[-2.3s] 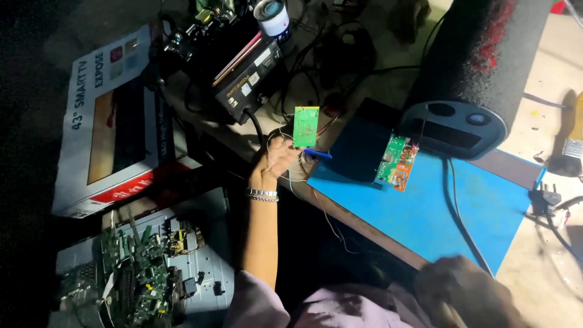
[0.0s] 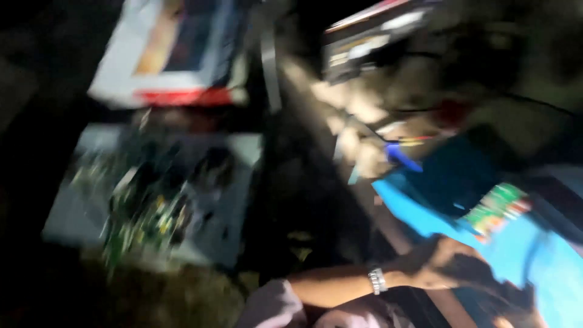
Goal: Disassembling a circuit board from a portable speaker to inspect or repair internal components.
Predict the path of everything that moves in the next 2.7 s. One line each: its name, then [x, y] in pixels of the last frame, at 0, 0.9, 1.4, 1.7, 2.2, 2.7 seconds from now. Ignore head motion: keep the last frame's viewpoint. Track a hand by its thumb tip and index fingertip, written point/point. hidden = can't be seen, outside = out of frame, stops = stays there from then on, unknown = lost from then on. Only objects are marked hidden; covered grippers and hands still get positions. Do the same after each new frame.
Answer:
small green circuit board with loose wires: hidden [433, 255] [546, 316] [521, 300] outside outside
small dark component: hidden hidden hidden hidden [509, 275] [474, 179]
left hand: [484, 288]/[489, 277] [386, 204]/[392, 216] unknown
right hand: outside/[490, 288] outside/[527, 300] outside/[556, 308] [504, 309]/[554, 310] outside outside

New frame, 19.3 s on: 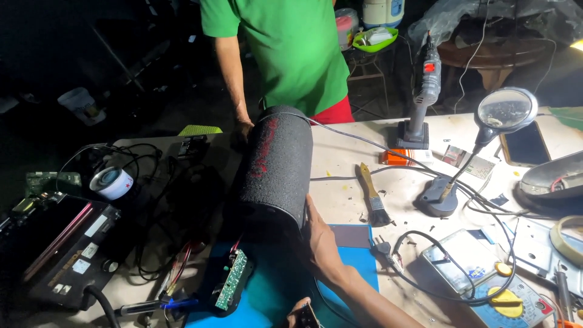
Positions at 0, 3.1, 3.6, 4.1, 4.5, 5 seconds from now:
small green circuit board with loose wires: hidden hidden hidden outside [325, 236] [332, 194]

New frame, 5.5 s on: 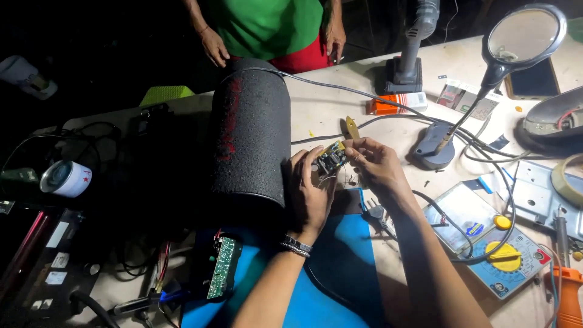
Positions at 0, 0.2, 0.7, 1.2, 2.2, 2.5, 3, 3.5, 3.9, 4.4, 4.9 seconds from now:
small green circuit board with loose wires: [330, 159] [329, 161] [331, 154] [334, 148] [333, 146] [333, 148] [331, 148] [324, 152] stops
left hand: [339, 168]/[321, 147] [338, 170]/[318, 145] [335, 171]/[313, 144] [329, 173]/[312, 145] [322, 167]/[318, 148] [319, 168]/[320, 151] [319, 169]/[312, 157] [319, 167]/[309, 156] [320, 168]/[307, 156] [318, 168]/[308, 156] [311, 174]/[309, 163]
right hand: [339, 150]/[342, 148] [341, 149]/[341, 149] [347, 145]/[344, 146] [352, 147]/[348, 147] [347, 144]/[349, 131] [346, 151]/[349, 134] [345, 152]/[349, 142] [339, 152]/[347, 162] [337, 150]/[345, 160] [335, 154]/[344, 156] [343, 157]/[344, 147]

